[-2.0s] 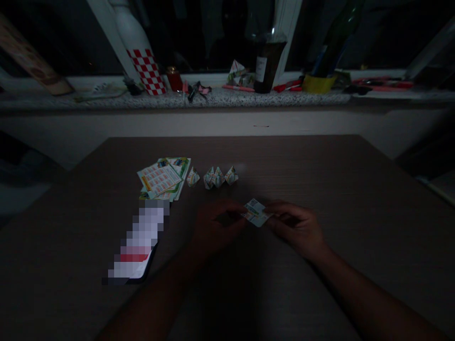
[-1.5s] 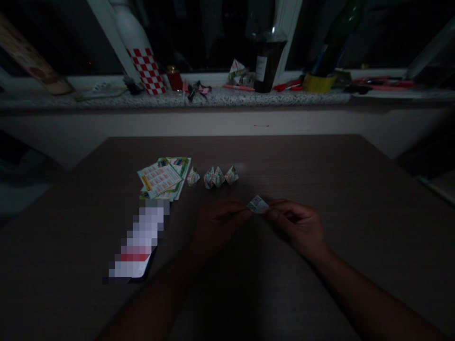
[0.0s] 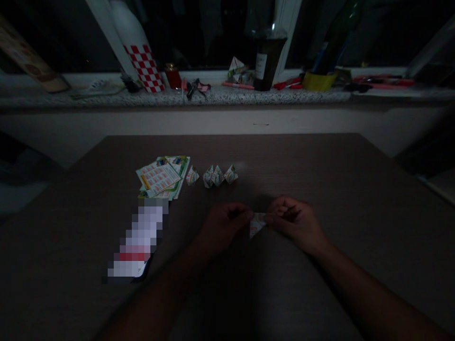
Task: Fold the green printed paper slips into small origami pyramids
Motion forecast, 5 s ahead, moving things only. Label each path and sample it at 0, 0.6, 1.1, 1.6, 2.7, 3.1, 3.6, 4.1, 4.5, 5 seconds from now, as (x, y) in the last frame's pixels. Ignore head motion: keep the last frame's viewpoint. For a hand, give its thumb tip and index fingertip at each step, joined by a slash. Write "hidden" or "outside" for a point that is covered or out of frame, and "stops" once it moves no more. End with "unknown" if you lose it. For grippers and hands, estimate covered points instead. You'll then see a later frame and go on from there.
folded green printed paper slip: (257, 224) (263, 222) (263, 223) (262, 221) (260, 213) (256, 217) (265, 225) (256, 214) (262, 225) (262, 229)
right hand: (263, 220)/(270, 218) (262, 220)/(278, 244) (271, 214)/(278, 240) (263, 225)/(278, 245) (255, 232)/(272, 245) (261, 221)/(258, 235) (260, 226)/(261, 223) (262, 215)/(262, 224) (263, 220)/(270, 242) (271, 210)/(275, 241)

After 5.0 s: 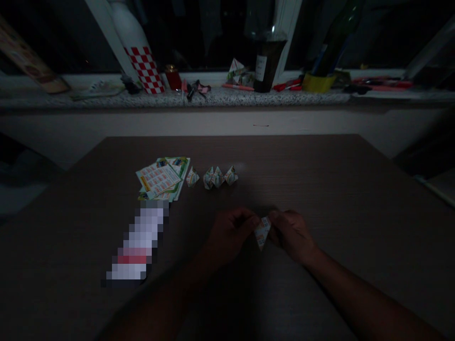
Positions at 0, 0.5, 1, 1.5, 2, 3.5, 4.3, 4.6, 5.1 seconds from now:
folded green printed paper slip: (262, 231) (262, 227) (256, 216) (255, 222) (261, 224) (267, 234) (256, 218) (256, 214) (260, 227)
left hand: (261, 219)/(261, 227) (259, 216)/(257, 224) (252, 209)/(251, 217) (252, 210)/(249, 218) (256, 213)/(256, 220) (266, 225)/(266, 230) (253, 210)/(251, 216) (252, 209)/(251, 216) (264, 221)/(262, 240)
right hand: (271, 212)/(275, 243) (260, 227)/(274, 249) (253, 233)/(271, 247) (261, 224)/(258, 235) (262, 222)/(262, 215) (258, 233)/(271, 234) (260, 226)/(264, 235) (264, 215)/(261, 230) (266, 218)/(271, 237)

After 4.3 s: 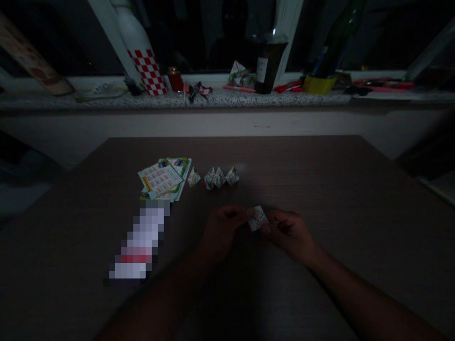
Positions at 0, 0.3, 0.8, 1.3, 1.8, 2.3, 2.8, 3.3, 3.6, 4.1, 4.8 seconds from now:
folded green printed paper slip: (257, 219) (257, 215) (261, 228) (261, 235) (261, 226) (258, 222) (258, 222) (262, 227) (262, 231) (260, 235) (258, 235)
left hand: (254, 210)/(252, 217) (253, 210)/(252, 217) (265, 222)/(263, 240) (260, 219)/(253, 243) (264, 222)/(255, 250) (271, 230)/(275, 248) (270, 225)/(268, 248) (262, 218)/(260, 246) (261, 219)/(257, 243) (258, 219)/(252, 238) (261, 222)/(258, 236)
right hand: (261, 227)/(265, 235) (265, 216)/(262, 230) (267, 219)/(272, 237) (262, 221)/(269, 241) (266, 218)/(268, 237) (267, 215)/(271, 234) (267, 215)/(269, 234) (267, 219)/(268, 239) (265, 223)/(269, 243) (263, 225)/(269, 250) (261, 234)/(274, 257)

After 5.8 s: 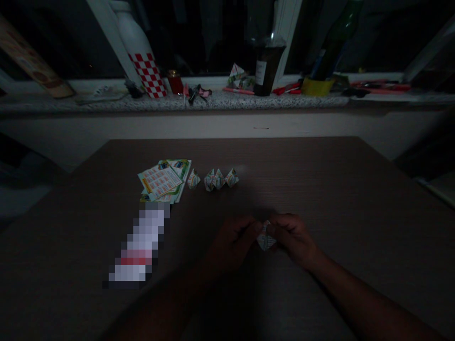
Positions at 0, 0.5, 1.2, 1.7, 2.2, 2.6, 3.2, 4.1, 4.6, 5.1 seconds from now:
folded green printed paper slip: (266, 236) (266, 238) (273, 248) (264, 229) (255, 221) (256, 218) (261, 233) (270, 214) (273, 220) (257, 219)
left hand: (261, 223)/(257, 241) (260, 222)/(256, 240) (270, 234)/(256, 251) (258, 219)/(256, 237) (251, 211)/(249, 227) (250, 210)/(248, 225) (257, 221)/(257, 226) (258, 224)/(258, 227) (268, 232)/(266, 237) (256, 215)/(256, 223)
right hand: (265, 226)/(270, 244) (267, 229)/(270, 246) (272, 237)/(275, 250) (265, 226)/(269, 244) (262, 227)/(260, 218) (261, 223)/(258, 223) (262, 222)/(262, 231) (282, 195)/(280, 203) (278, 199)/(276, 204) (265, 216)/(268, 232)

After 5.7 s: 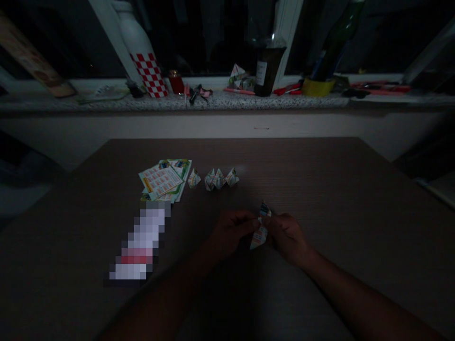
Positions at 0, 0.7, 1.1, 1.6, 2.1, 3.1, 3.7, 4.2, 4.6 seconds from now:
folded green printed paper slip: (261, 226) (250, 224) (254, 219) (257, 221) (256, 218) (255, 216) (251, 213) (249, 213) (254, 213)
left hand: (263, 222)/(259, 229) (252, 219)/(250, 226) (250, 215)/(253, 213) (255, 225)/(259, 223) (254, 221)/(256, 220) (251, 218)/(250, 217) (246, 212)/(247, 213) (249, 215)/(248, 221) (252, 214)/(249, 225)
right hand: (264, 219)/(272, 243) (266, 218)/(264, 202) (264, 222)/(259, 219) (263, 224)/(263, 223) (264, 223)/(263, 222) (253, 217)/(253, 219) (257, 211)/(251, 211) (257, 210)/(250, 212) (254, 215)/(255, 219)

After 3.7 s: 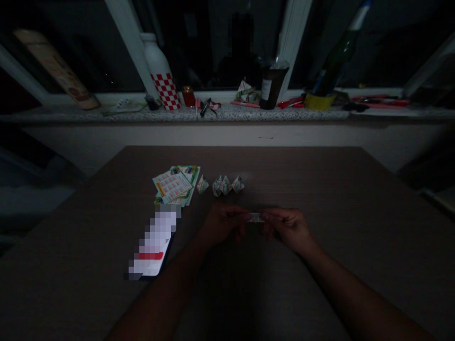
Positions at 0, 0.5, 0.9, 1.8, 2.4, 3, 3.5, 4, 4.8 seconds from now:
folded green printed paper slip: (256, 218) (254, 217) (259, 217) (258, 212) (240, 211) (237, 210) (235, 210) (241, 179) (236, 183)
left hand: (252, 216)/(252, 217) (254, 219)/(253, 225) (257, 218)/(254, 229) (257, 222)/(259, 219) (237, 206)/(240, 211) (236, 207)/(237, 211) (235, 207)/(236, 210) (234, 200)/(235, 198) (237, 203)/(236, 200)
right hand: (262, 216)/(256, 216) (262, 215)/(255, 217) (259, 219)/(260, 223) (260, 217)/(257, 220) (244, 207)/(243, 200) (241, 215)/(235, 207) (239, 213)/(236, 215) (242, 184)/(243, 189) (237, 187)/(238, 192)

